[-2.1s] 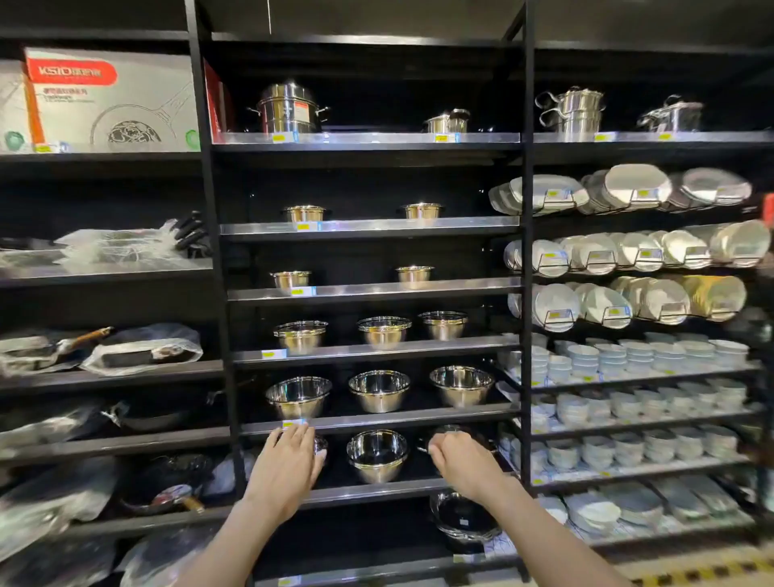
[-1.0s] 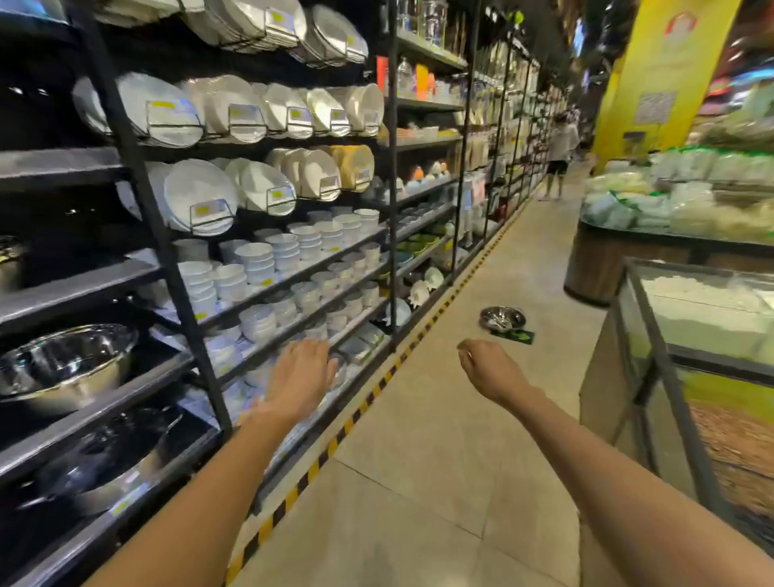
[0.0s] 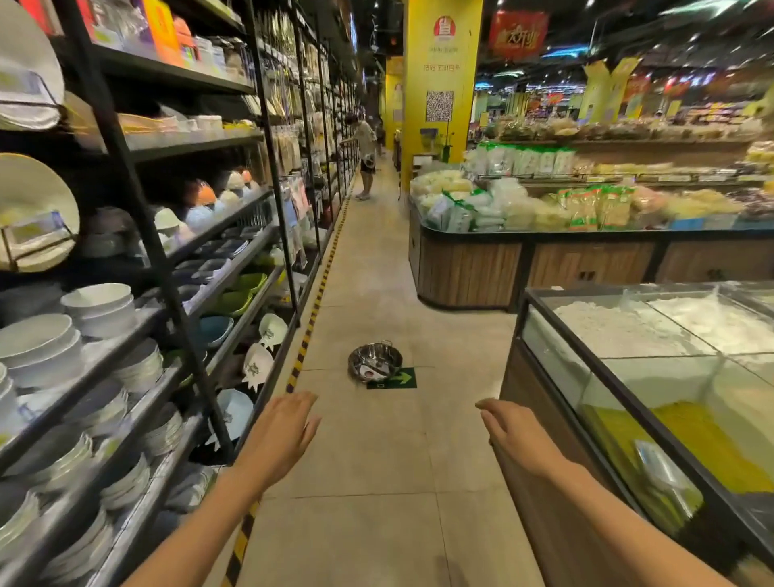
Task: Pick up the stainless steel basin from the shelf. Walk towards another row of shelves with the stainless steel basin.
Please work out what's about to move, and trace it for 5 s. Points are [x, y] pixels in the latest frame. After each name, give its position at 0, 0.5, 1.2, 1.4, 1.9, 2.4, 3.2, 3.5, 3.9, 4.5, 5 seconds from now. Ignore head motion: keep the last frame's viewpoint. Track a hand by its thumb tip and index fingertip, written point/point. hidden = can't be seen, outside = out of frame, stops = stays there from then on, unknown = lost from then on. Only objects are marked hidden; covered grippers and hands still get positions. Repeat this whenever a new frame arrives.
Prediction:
smaller divided stainless steel basin: [375, 363] [375, 363] [375, 363] [375, 363] [375, 363] [374, 364] [368, 308] [357, 265] [332, 260] [307, 326] [378, 460]
left hand: [322, 413]/[321, 395] [323, 291]/[323, 289] [336, 265]/[334, 264] [341, 284]/[340, 280] [350, 355]/[347, 351] [351, 360]/[350, 356] [341, 310]/[340, 303] [327, 268]/[325, 262] [316, 262]/[298, 267] [335, 345]/[314, 346] [484, 478]/[479, 512]
right hand: [481, 411]/[475, 405] [424, 294]/[422, 298] [408, 273]/[407, 277] [404, 293]/[403, 296] [402, 356]/[403, 354] [399, 362]/[399, 360] [396, 306]/[393, 302] [387, 257]/[382, 254] [355, 247]/[348, 246] [291, 297]/[277, 300] [299, 410]/[304, 417]

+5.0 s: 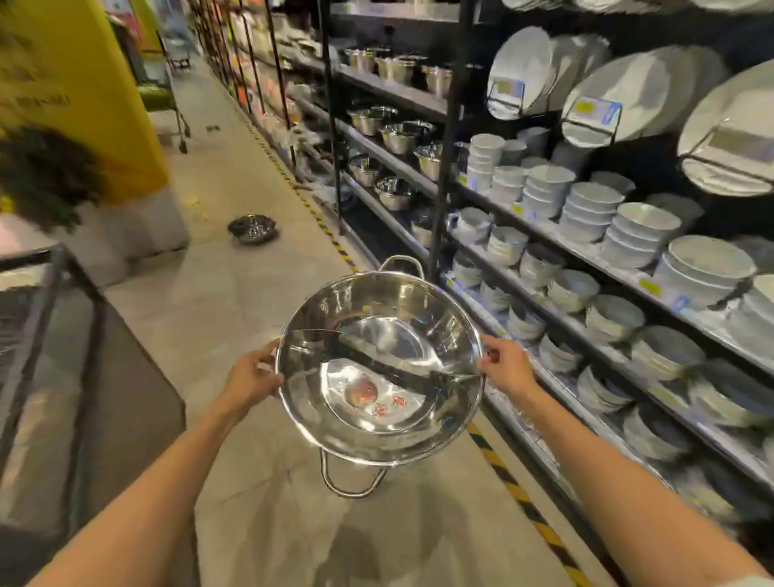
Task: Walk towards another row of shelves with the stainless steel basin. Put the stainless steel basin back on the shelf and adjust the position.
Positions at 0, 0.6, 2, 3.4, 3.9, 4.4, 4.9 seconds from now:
smaller divided stainless steel basin: [380, 368] [282, 268] [265, 180] [349, 219] [375, 237] [384, 239] [385, 241]
left hand: [278, 384]/[284, 343] [208, 291]/[199, 268] [232, 183]/[240, 176] [343, 215]/[349, 216] [371, 231]/[378, 228] [381, 234]/[387, 231] [384, 236]/[389, 232]
right hand: [481, 366]/[465, 354] [352, 250]/[348, 242] [308, 195]/[311, 192] [364, 240]/[362, 238] [394, 258]/[398, 257] [403, 258]/[407, 256] [405, 257]/[408, 259]

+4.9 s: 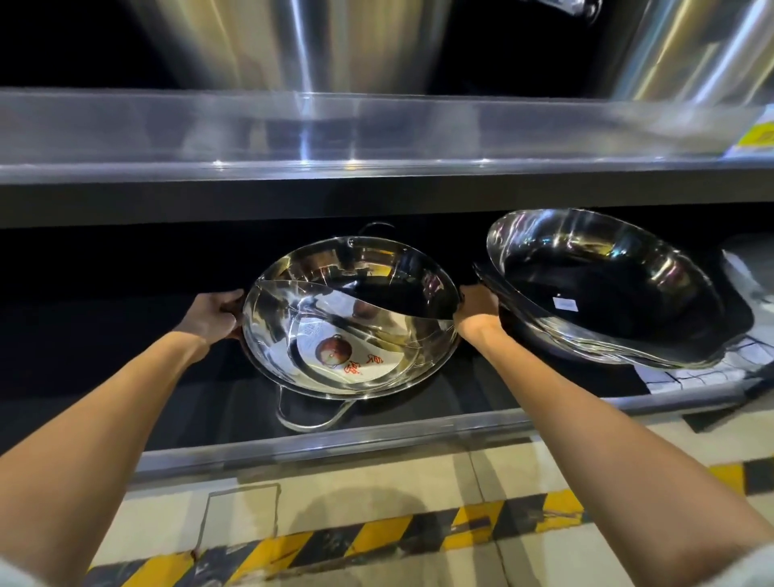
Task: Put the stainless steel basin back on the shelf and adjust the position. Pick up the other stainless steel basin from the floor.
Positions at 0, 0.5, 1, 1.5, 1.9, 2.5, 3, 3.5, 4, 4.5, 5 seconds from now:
smaller divided stainless steel basin: [351, 318] [340, 330] stops
left hand: [242, 321]/[237, 294] [201, 322]/[198, 314] unknown
right hand: [463, 302]/[462, 300] [433, 310]/[433, 288] outside unknown

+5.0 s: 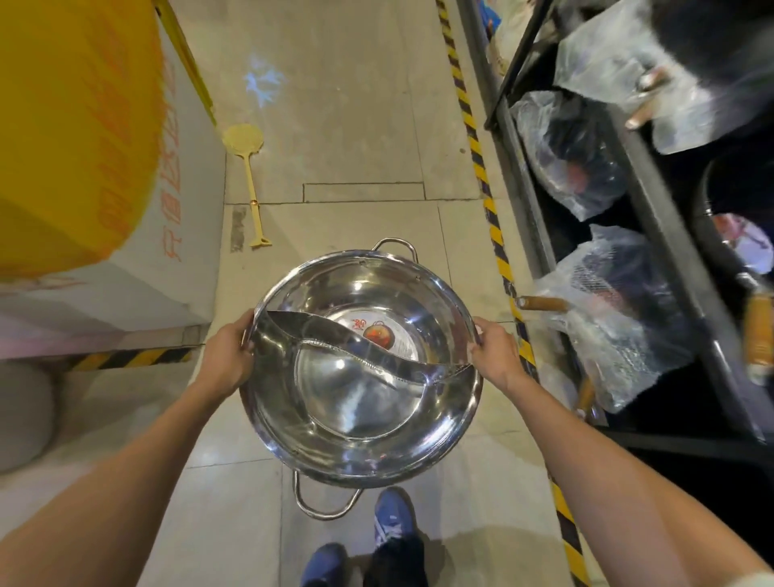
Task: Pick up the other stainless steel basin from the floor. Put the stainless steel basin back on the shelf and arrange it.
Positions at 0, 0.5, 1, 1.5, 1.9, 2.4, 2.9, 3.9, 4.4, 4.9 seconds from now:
larger divided stainless steel basin: [360, 368] [436, 512] outside outside outside outside [712, 532] [717, 541] [719, 530] [724, 536]
left hand: [252, 337]/[263, 305] [309, 416]/[334, 355] outside outside outside [728, 516]/[715, 500] [718, 463]/[725, 452] [667, 539]/[654, 492] [668, 482]/[662, 471] [678, 476]/[678, 454]
right hand: [474, 341]/[460, 330] outside/[639, 515] outside outside outside outside outside outside outside outside

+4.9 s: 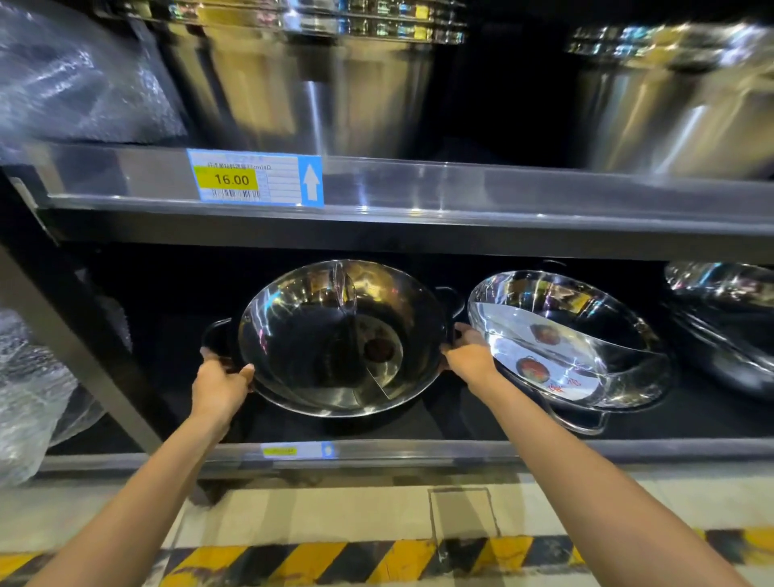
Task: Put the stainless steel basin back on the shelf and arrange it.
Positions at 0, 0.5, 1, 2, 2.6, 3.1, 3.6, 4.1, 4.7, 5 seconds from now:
larger divided stainless steel basin: [343, 338] [342, 340] [328, 337] [313, 328] stops
left hand: [250, 368]/[226, 356] [233, 354]/[216, 336] [217, 357]/[207, 343] [204, 347]/[192, 349] [378, 337]/[379, 330] [647, 437]/[607, 408] [584, 415]/[553, 411] [598, 419]/[540, 387] [526, 385]/[496, 358] [504, 377]/[482, 349]
right hand: [439, 349]/[444, 332] [436, 365]/[448, 340] [425, 364]/[425, 360] [407, 349]/[407, 335] [611, 347]/[600, 343] [688, 369]/[683, 365] [666, 387]/[670, 380] [668, 357]/[659, 340] [661, 383]/[662, 360] [656, 373]/[655, 347]

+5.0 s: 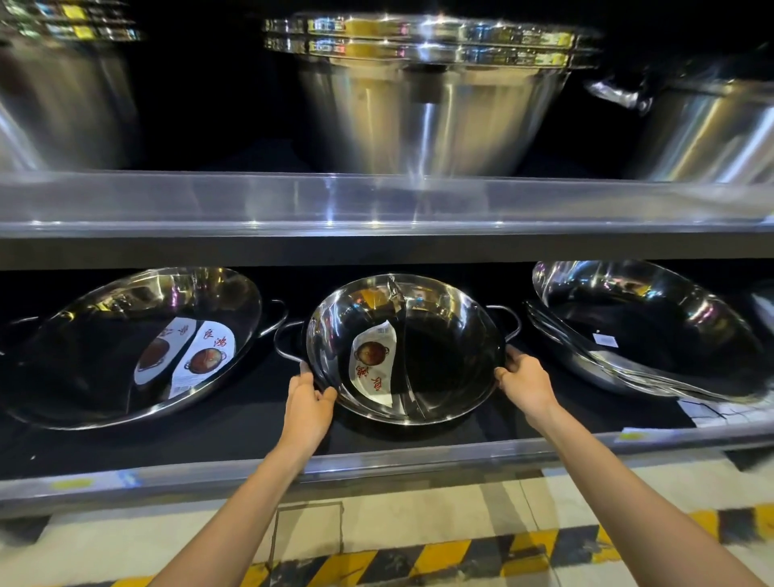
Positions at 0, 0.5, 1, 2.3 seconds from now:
smaller divided stainless steel basin: [404, 349] [411, 351] [410, 342] [411, 326]
left hand: [330, 387]/[317, 359] [339, 389]/[314, 353] [345, 384]/[325, 347] [344, 359]/[327, 336]
right hand: [497, 373]/[504, 345] [499, 381]/[508, 347] [494, 383]/[505, 340] [490, 360]/[499, 327]

